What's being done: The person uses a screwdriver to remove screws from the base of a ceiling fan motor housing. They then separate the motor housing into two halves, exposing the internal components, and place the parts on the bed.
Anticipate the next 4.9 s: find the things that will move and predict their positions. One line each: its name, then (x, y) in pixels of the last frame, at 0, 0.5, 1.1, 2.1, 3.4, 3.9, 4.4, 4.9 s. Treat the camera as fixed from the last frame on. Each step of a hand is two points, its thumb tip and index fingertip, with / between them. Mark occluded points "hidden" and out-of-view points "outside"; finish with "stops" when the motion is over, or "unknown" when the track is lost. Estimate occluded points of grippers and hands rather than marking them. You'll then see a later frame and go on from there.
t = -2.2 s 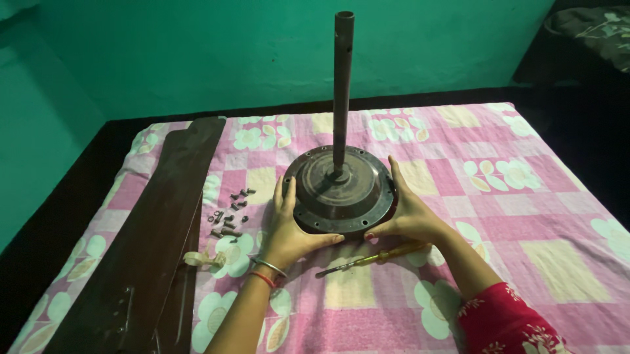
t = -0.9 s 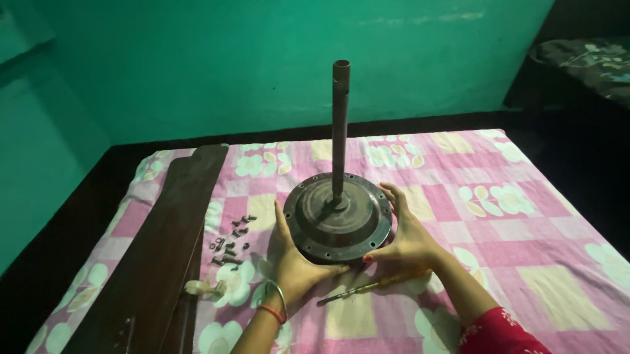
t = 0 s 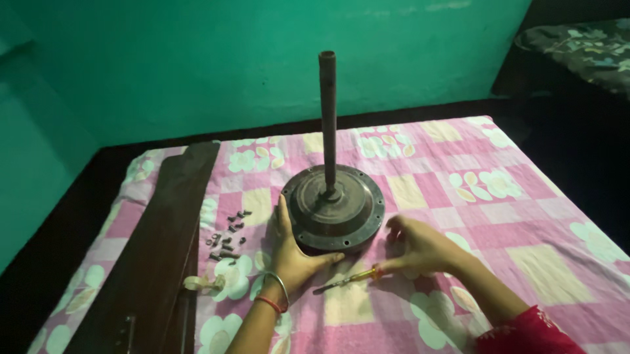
yellow-handled screwdriver: (369, 274) (435, 247) (439, 243) (429, 258) (436, 233) (419, 258) (427, 244) (429, 238)
left hand: (342, 260)/(276, 195) (345, 252)/(298, 198) (344, 252)/(300, 199) (353, 259)/(310, 205) (343, 261)/(318, 201) (336, 262)/(310, 203) (351, 247)/(318, 204) (336, 255)/(314, 206)
right hand: (382, 270)/(388, 231) (446, 264)/(429, 239) (447, 256)/(439, 242) (438, 275)/(422, 251) (441, 251)/(426, 224) (435, 278)/(411, 251) (438, 261)/(418, 240) (433, 252)/(418, 230)

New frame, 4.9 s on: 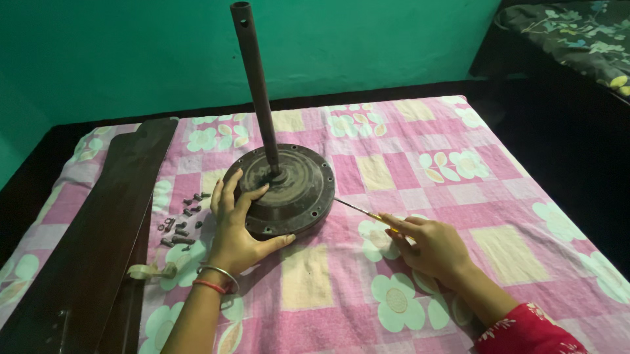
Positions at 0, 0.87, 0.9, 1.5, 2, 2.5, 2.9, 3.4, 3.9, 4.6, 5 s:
yellow-handled screwdriver: (385, 222) (373, 238) (370, 236) (382, 222) (382, 219) (381, 220) (382, 219) (379, 224) (377, 229) (378, 222) (377, 215)
left hand: (290, 241)/(266, 189) (318, 226)/(269, 181) (317, 225)/(269, 181) (302, 230)/(267, 186) (300, 232)/(269, 189) (298, 233)/(268, 189) (304, 235)/(269, 186) (303, 193)/(257, 160) (266, 130)/(274, 150) stops
right hand: (391, 237)/(377, 214) (385, 260)/(367, 230) (385, 260)/(367, 231) (387, 238)/(376, 214) (391, 235)/(377, 214) (391, 234)/(375, 214) (390, 228)/(378, 217) (390, 242)/(373, 216) (383, 242)/(367, 221) (386, 237)/(373, 219) (388, 230)/(374, 211)

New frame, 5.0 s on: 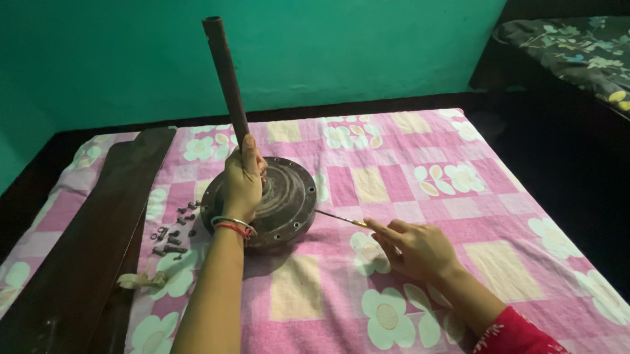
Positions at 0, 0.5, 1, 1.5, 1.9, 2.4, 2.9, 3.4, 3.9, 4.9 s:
yellow-handled screwdriver: (365, 225) (365, 232) (359, 226) (354, 246) (337, 255) (346, 256) (363, 244) (382, 236) (373, 231) (363, 238)
fan motor bottom housing with silver ring: (274, 245) (273, 247) (290, 243) (275, 247) (276, 246) (274, 250) stops
left hand: (249, 138)/(259, 163) (254, 134)/(261, 164) (256, 136)/(261, 153) (251, 134)/(263, 151) (259, 139)/(271, 163) (262, 140)/(271, 168) (266, 140)/(274, 165) (261, 141)/(270, 168) (258, 140)/(269, 165) (266, 139)/(273, 165)
right hand: (376, 241)/(363, 221) (377, 250)/(368, 229) (368, 250)/(360, 225) (360, 253)/(346, 245) (348, 269)/(333, 250) (358, 263)/(335, 260) (374, 248)/(356, 249) (396, 255)/(381, 237) (382, 251)/(364, 225) (366, 242)/(362, 241)

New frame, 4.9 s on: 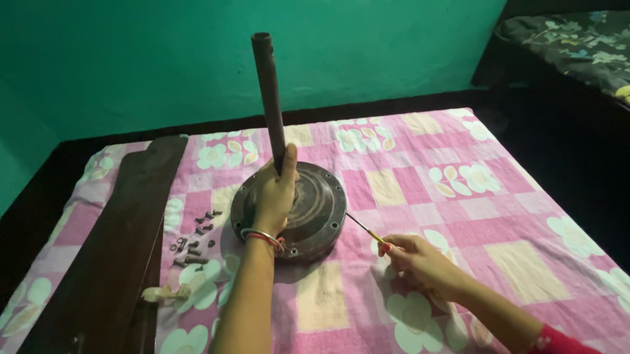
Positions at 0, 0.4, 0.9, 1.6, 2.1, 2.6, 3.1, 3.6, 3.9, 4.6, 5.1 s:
yellow-handled screwdriver: (382, 242) (381, 242) (378, 243) (390, 231) (391, 262) stops
fan motor top cover with downrod: (288, 204) (288, 204) (287, 204) (288, 205) (287, 206) (291, 207) (287, 201) (286, 206) (284, 206) (304, 196) (365, 190)
fan motor bottom housing with silver ring: (300, 258) (299, 258) (300, 258) (300, 258) (299, 257) (299, 256) (294, 251) (289, 262) (277, 259) (270, 231) (288, 219)
left hand: (292, 147)/(296, 172) (292, 150)/(297, 171) (291, 150)/(297, 170) (293, 149)/(296, 172) (293, 154)/(292, 172) (248, 205)/(227, 193) (219, 212)/(226, 202) (219, 217)/(232, 203) (215, 216)/(231, 203) (213, 216)/(230, 199) (214, 213)/(229, 198)
right hand: (388, 247)/(383, 246) (387, 249)/(376, 241) (382, 263)/(372, 235) (383, 237)/(382, 235) (379, 267)/(374, 249) (359, 83)/(371, 97) (303, 153)/(274, 171) (289, 151)/(285, 180) (299, 154)/(288, 180) (368, 117)/(334, 154) (456, 154)/(411, 168)

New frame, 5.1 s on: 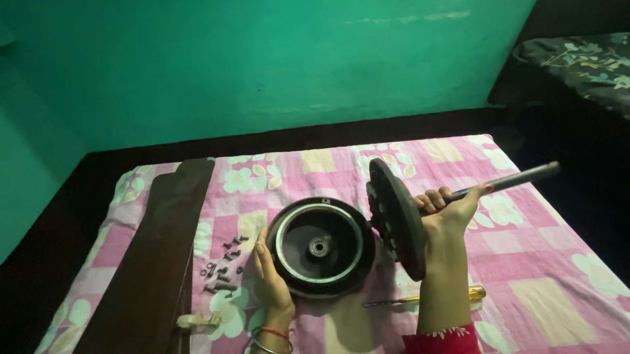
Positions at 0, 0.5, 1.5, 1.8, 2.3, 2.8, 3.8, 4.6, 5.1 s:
fan motor top cover with downrod: (398, 218) (401, 217) (435, 215) stops
left hand: (255, 245)/(265, 226) (259, 243)/(266, 226) (273, 244)/(270, 230) (282, 247)/(272, 232) (335, 268)/(305, 235) (351, 311)/(339, 273) (195, 298)/(193, 304) (182, 279)/(181, 277) (189, 294)/(199, 288)
right hand: (497, 189)/(450, 200) (476, 190)/(444, 196) (501, 219)/(470, 220) (554, 229)/(495, 214) (452, 288)/(498, 238) (375, 332)/(375, 286) (256, 333)/(241, 317) (233, 333)/(233, 318) (227, 298)/(223, 279)

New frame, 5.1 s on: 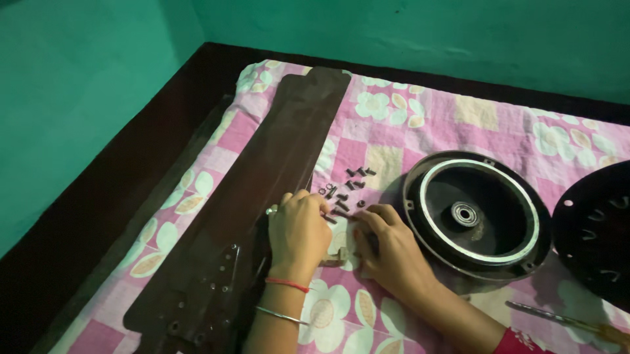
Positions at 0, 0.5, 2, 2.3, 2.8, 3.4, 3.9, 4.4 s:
bunch of small dark screws: (357, 178) (357, 178) (357, 178) (357, 178) (351, 184) (333, 172) (344, 174) (341, 170)
left hand: (317, 214)/(326, 212) (327, 225)/(328, 219) (350, 200)/(344, 197) (348, 192)/(343, 194) (333, 196)/(341, 187) (310, 169)/(309, 160) stops
right hand: (358, 234)/(358, 213) (360, 239)/(365, 226) (366, 241)/(365, 213) (392, 210)/(387, 192) (355, 193)/(344, 182) (329, 166)/(327, 162) (363, 173)/(349, 166) (358, 172)/(340, 167)

